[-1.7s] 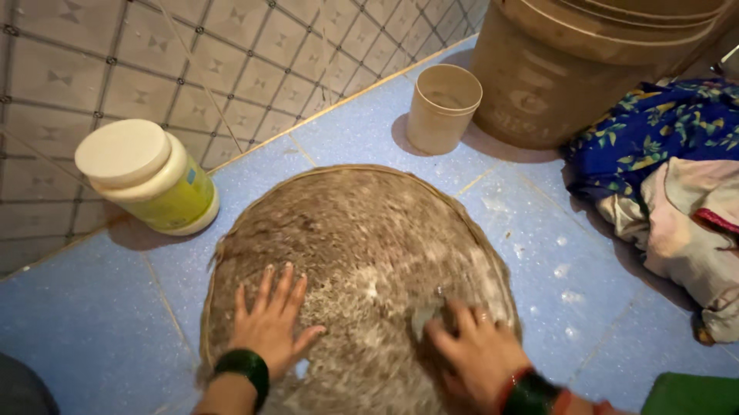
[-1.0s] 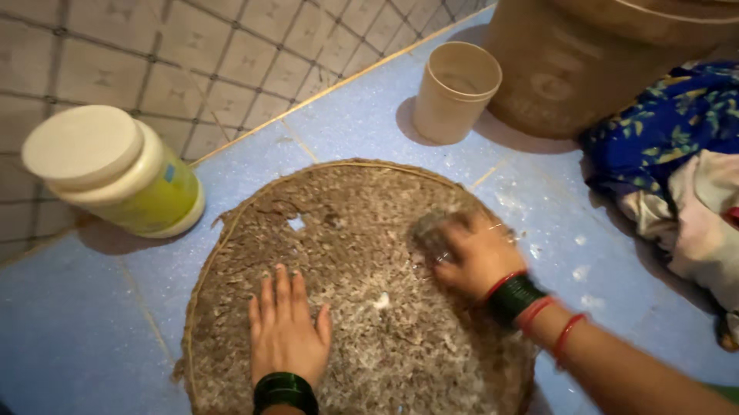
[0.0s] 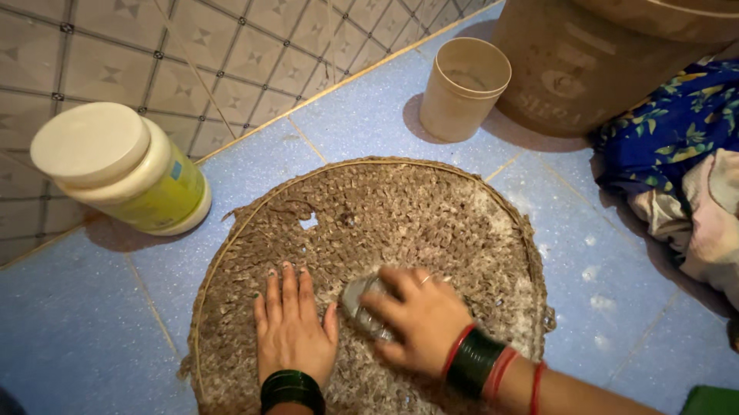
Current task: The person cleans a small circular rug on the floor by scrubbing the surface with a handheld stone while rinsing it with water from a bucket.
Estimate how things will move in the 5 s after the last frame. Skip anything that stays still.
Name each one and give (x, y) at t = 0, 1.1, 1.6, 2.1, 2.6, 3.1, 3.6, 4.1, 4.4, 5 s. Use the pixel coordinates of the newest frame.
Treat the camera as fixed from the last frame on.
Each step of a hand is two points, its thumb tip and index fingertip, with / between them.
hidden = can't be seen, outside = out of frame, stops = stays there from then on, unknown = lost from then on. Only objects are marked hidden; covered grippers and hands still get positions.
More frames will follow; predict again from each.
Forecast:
round brown woven rug: (368, 302) (370, 307) (372, 304) (363, 306) (366, 323) (366, 312) stops
gray scrubbing stone: (366, 305) (469, 228) (518, 236) (424, 221) (442, 364) (429, 255) (366, 327) (407, 279) (446, 237) (436, 272)
left hand: (332, 303)/(301, 268) (334, 305)/(305, 269) (334, 304)/(305, 268) (351, 315)/(305, 285) (350, 310)/(341, 258) (339, 323)/(317, 281) stops
right hand: (394, 328)/(381, 281) (466, 259)/(473, 209) (511, 268)/(512, 223) (431, 255)/(412, 208) (466, 412)/(428, 354) (442, 294)/(424, 247) (394, 358)/(367, 308) (422, 315)/(403, 275) (458, 275)/(440, 229) (452, 312)/(433, 270)

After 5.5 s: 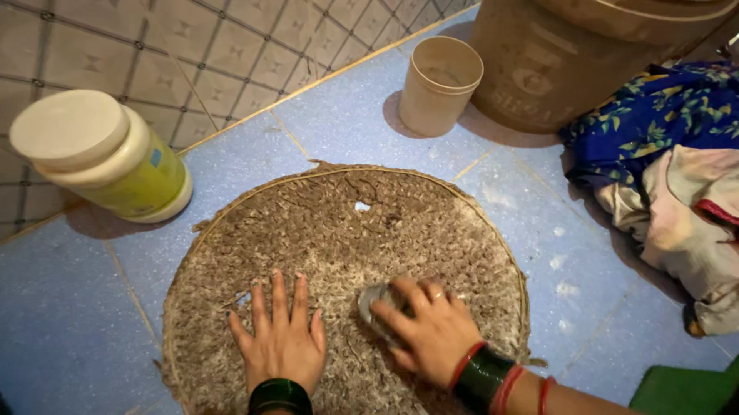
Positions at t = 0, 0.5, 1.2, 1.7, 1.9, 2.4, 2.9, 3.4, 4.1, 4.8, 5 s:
round brown woven rug: (345, 302) (343, 303) (348, 305) (331, 294) (342, 294) (340, 306) (341, 301) stops
gray scrubbing stone: (381, 309) (415, 271) (409, 223) (414, 341) (379, 298) (435, 236) (460, 211) (425, 217) (444, 194) (437, 196) (340, 305)
left hand: (318, 313)/(300, 274) (312, 315)/(296, 276) (322, 315)/(277, 292) (325, 283)/(320, 235) (323, 285)/(298, 249) (313, 311)/(296, 272) (295, 308)/(277, 267) (281, 327)/(266, 266) (285, 322)/(277, 270) (290, 322)/(292, 273) (305, 306)/(291, 275)
right hand: (406, 343)/(385, 294) (427, 311)/(412, 257) (421, 262)/(398, 208) (418, 384)/(389, 320) (383, 343)/(377, 286) (423, 267)/(430, 219) (446, 236)/(455, 193) (418, 247)/(420, 207) (425, 213)/(440, 177) (433, 218)/(443, 181) (360, 332)/(343, 278)

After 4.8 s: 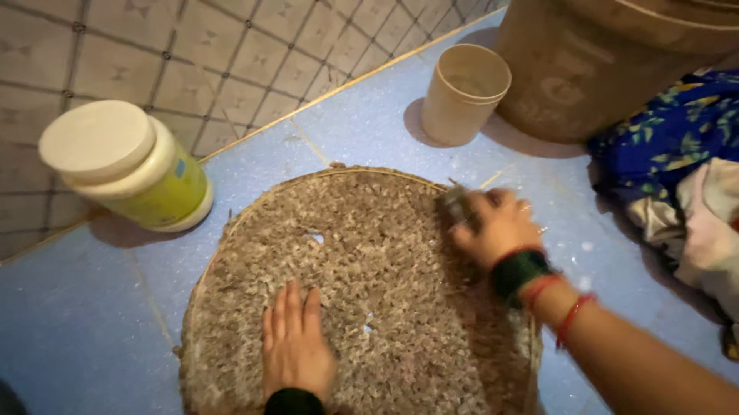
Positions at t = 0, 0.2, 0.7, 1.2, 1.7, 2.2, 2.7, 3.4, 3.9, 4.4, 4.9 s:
round brown woven rug: (360, 309) (362, 311) (357, 313) (356, 313) (354, 313) (347, 277) (354, 244) (348, 237) (344, 239) (347, 245) (332, 265)
gray scrubbing stone: (461, 210) (362, 321) (443, 273) (514, 262) (478, 249) (422, 240) (375, 321) (348, 379) (429, 297) (513, 254) (431, 303)
left hand: (310, 335)/(313, 285) (325, 319)/(312, 287) (339, 320)/(312, 285) (338, 320)/(312, 280) (345, 321)/(315, 286) (403, 323)/(377, 272) (343, 322)/(318, 277) (331, 338)/(292, 293) (333, 338)/(289, 294) (338, 339)/(295, 294) (364, 377)/(350, 315)
right hand: (457, 233)/(468, 195) (381, 349)/(365, 293) (444, 310)/(445, 264) (510, 285)/(518, 240) (476, 285)/(476, 237) (428, 268)/(414, 235) (384, 357)/(370, 306) outside/(344, 372) (430, 333)/(424, 290) (503, 282)/(512, 242) (425, 334)/(429, 284)

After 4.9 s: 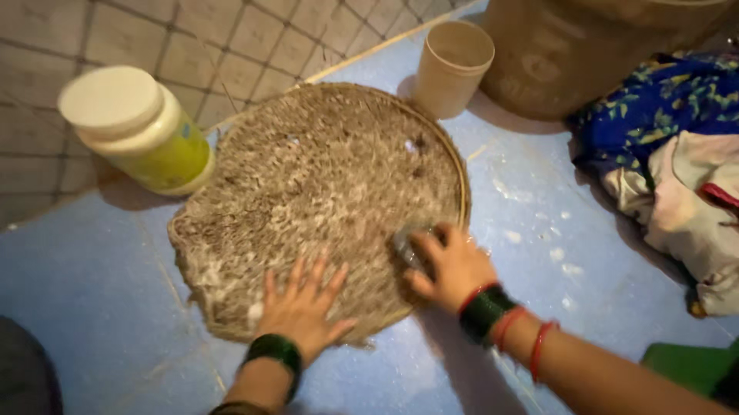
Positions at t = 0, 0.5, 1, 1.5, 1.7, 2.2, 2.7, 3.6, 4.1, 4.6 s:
round brown woven rug: (321, 213) (312, 214) (312, 215) (311, 212) (313, 213) (309, 209) (309, 206) (312, 209) (291, 210) (288, 229)
gray scrubbing stone: (415, 249) (461, 226) (373, 296) (364, 274) (392, 269) (440, 195) (373, 296) (469, 214) (462, 197) (402, 268)
left hand: (351, 315)/(339, 262) (329, 317)/(292, 268) (332, 340)/(293, 266) (337, 335)/(292, 263) (337, 335)/(292, 260) (338, 316)/(293, 260) (356, 286)/(306, 235) (365, 317)/(316, 241) (373, 306)/(376, 267) (357, 340)/(312, 252)
right hand: (408, 276)/(412, 231) (457, 252)/(459, 209) (387, 327)/(370, 289) (370, 310)/(363, 264) (405, 298)/(390, 258) (433, 225)/(436, 184) (393, 326)/(383, 275) (471, 247)/(464, 203) (455, 225)/(463, 181) (412, 298)/(398, 257)

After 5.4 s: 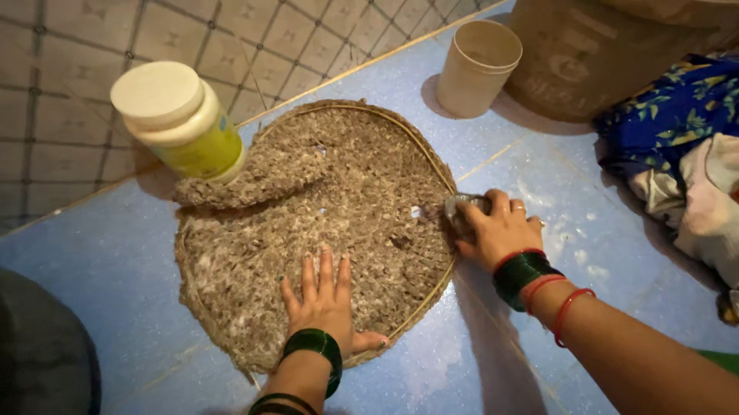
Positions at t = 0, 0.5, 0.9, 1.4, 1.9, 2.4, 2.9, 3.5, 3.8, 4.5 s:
round brown woven rug: (318, 235) (314, 235) (312, 237) (323, 254) (323, 257) (321, 254) (323, 260) (332, 227) (342, 235) (348, 243)
gray scrubbing stone: (465, 216) (459, 221) (442, 203) (444, 314) (426, 305) (426, 288) (469, 198) (444, 159) (468, 216) (495, 261)
left hand: (383, 344)/(341, 256) (382, 348)/(338, 258) (380, 351)/(338, 263) (409, 347)/(370, 254) (404, 350)/(368, 253) (408, 348)/(370, 253) (402, 326)/(352, 256) (365, 246)/(335, 202) (350, 238)/(332, 197) (421, 340)/(387, 256)
right hand: (461, 247)/(460, 206) (464, 249)/(457, 206) (444, 235)/(441, 197) (462, 351)/(441, 310) (455, 343)/(428, 300) (447, 323)/(426, 282) (464, 229)/(465, 190) (438, 188)/(440, 152) (462, 241)/(467, 204) (493, 296)/(482, 253)

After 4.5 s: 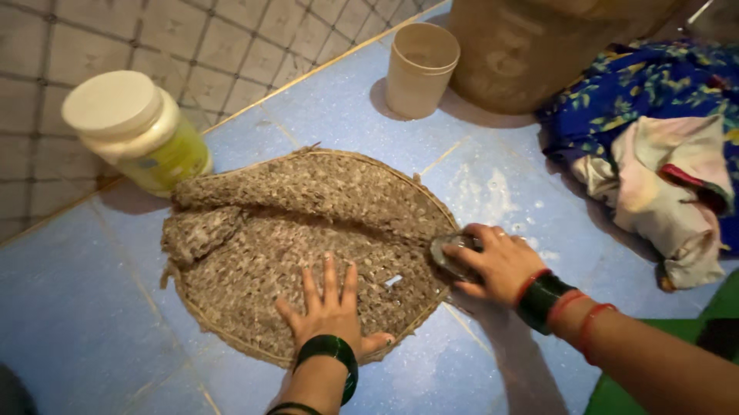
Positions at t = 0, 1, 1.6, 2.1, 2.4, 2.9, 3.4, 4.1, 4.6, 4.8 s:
round brown woven rug: (309, 254) (313, 255) (321, 241) (322, 242) (323, 244) (320, 241) (319, 241) (293, 271) (288, 267) (286, 262)
gray scrubbing stone: (455, 256) (403, 179) (414, 302) (394, 311) (498, 212) (495, 209) (471, 231) (370, 358) (383, 324) (401, 297)
left hand: (390, 342)/(350, 263) (390, 354)/(348, 265) (387, 346)/(345, 262) (384, 347)/(347, 263) (389, 347)/(345, 266) (387, 343)/(345, 264) (387, 343)/(345, 264) (348, 381)/(311, 284) (349, 374)/(305, 283) (348, 368)/(302, 279)
right hand: (456, 290)/(442, 249) (399, 202)/(395, 169) (432, 343)/(408, 299) (418, 339)/(398, 303) (483, 239)/(488, 204) (490, 242)/(488, 203) (478, 263)/(467, 223) (402, 378)/(375, 339) (403, 359)/(383, 316) (420, 324)/(403, 309)

